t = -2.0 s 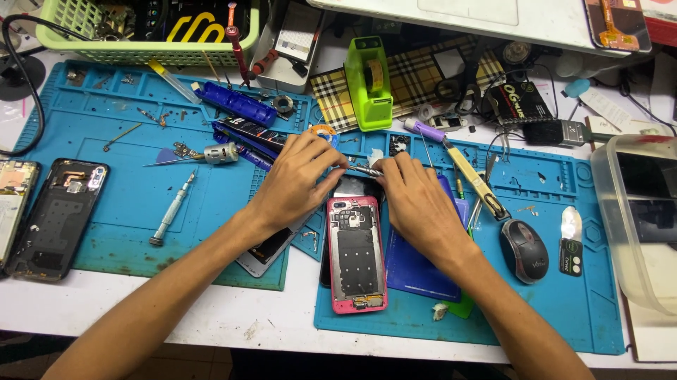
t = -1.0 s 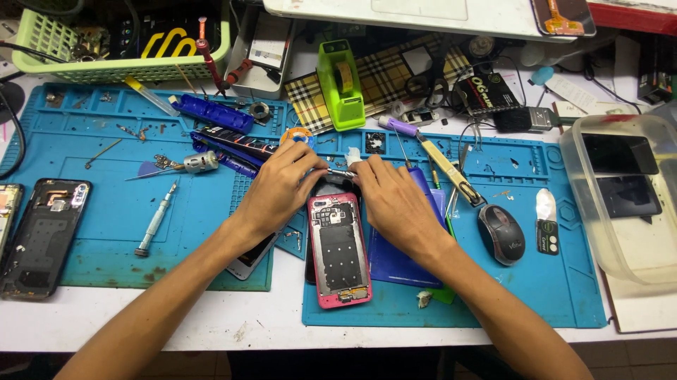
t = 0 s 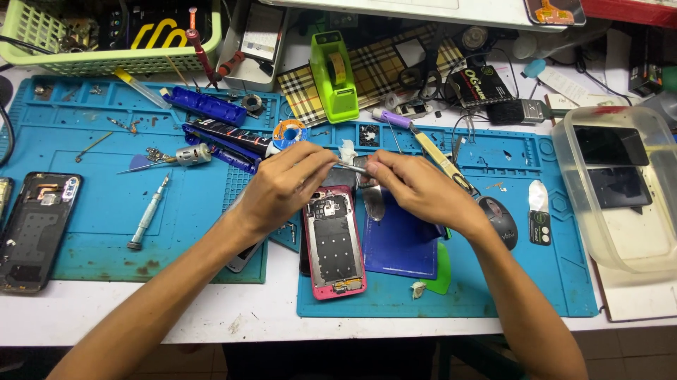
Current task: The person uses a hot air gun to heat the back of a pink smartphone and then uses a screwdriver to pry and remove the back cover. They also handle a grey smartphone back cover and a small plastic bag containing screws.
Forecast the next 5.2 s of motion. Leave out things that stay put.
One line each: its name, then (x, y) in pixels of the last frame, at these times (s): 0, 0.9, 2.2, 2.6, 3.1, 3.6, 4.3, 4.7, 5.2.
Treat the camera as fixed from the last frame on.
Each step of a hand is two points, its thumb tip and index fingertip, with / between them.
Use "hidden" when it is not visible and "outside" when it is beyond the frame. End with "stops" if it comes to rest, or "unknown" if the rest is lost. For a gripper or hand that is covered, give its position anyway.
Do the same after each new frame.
pink smartphone: (334, 243) (334, 243) (334, 242) (335, 243) (337, 235) (341, 228) (330, 213) (333, 219) (333, 219)
dark metal precision screwdriver: (354, 168) (501, 119) (377, 163) (403, 158) (429, 161) (433, 163) (430, 179) (411, 177) (409, 178)
blue cordless heating tool: (436, 225) (492, 168) (499, 170) stops
grey smartphone back cover: (245, 245) (245, 245) (245, 245) (236, 213) (237, 213) (243, 214) stops
left hand: (330, 159)/(339, 159) (397, 165)/(395, 164) (336, 215)/(325, 177) (337, 241)/(329, 176) (343, 240)/(330, 189) (352, 227)/(341, 181) (351, 211)/(349, 175) (349, 211)/(351, 178) (352, 216)/(354, 179)
right hand: (371, 164)/(372, 184) (479, 159)/(502, 149) (385, 171)/(378, 163) (396, 162)/(405, 148) (411, 159)/(416, 150) (425, 164)/(414, 146) (414, 184)/(429, 164) (398, 182)/(406, 172) (388, 181)/(404, 174)

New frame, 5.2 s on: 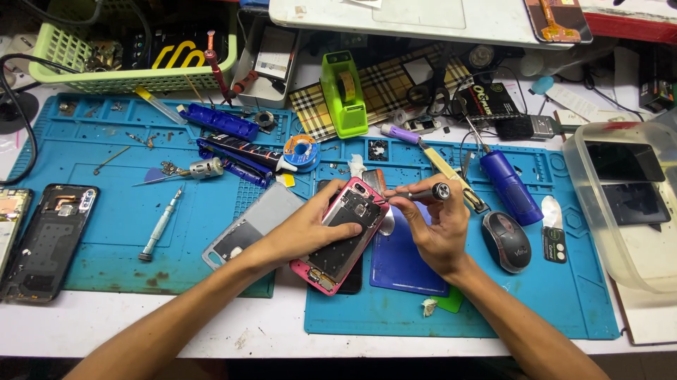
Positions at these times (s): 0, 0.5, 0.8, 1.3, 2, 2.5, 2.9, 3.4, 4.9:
pink smartphone: (341, 235) (338, 238) (336, 234) (336, 237) (343, 234) (387, 237) (408, 239) (413, 239) (375, 203)
dark metal precision screwdriver: (418, 194) (419, 192) (408, 194) (398, 192) (402, 191) (438, 187) (463, 181) (500, 177) (473, 260)
left hand: (360, 232)/(362, 195) (356, 232)/(361, 200) (358, 233)/(359, 194) (358, 232)/(357, 197) (368, 224)/(365, 195) (405, 215)/(398, 198) (413, 217)/(404, 202) (427, 225)/(413, 200) (382, 184)/(373, 162)
right hand: (397, 197)/(413, 190) (392, 200)/(439, 175) (411, 189)/(435, 189) (411, 188)/(425, 182) (406, 186)/(424, 177) (424, 187)/(443, 176) (466, 173)/(481, 149) (515, 171)/(536, 148) (452, 288)/(452, 236)

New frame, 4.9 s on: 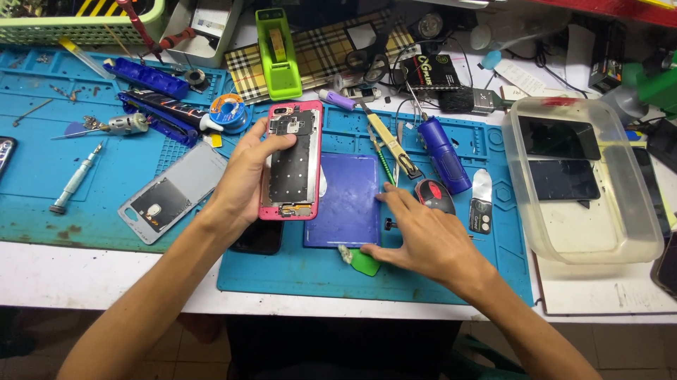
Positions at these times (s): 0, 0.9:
pink smartphone: (292, 160) (324, 190)
blue plastic sheet: (343, 201) (336, 227)
left hand: (296, 140)/(293, 119) (336, 170)/(336, 142)
right hand: (369, 250)/(378, 200) (394, 233)/(351, 196)

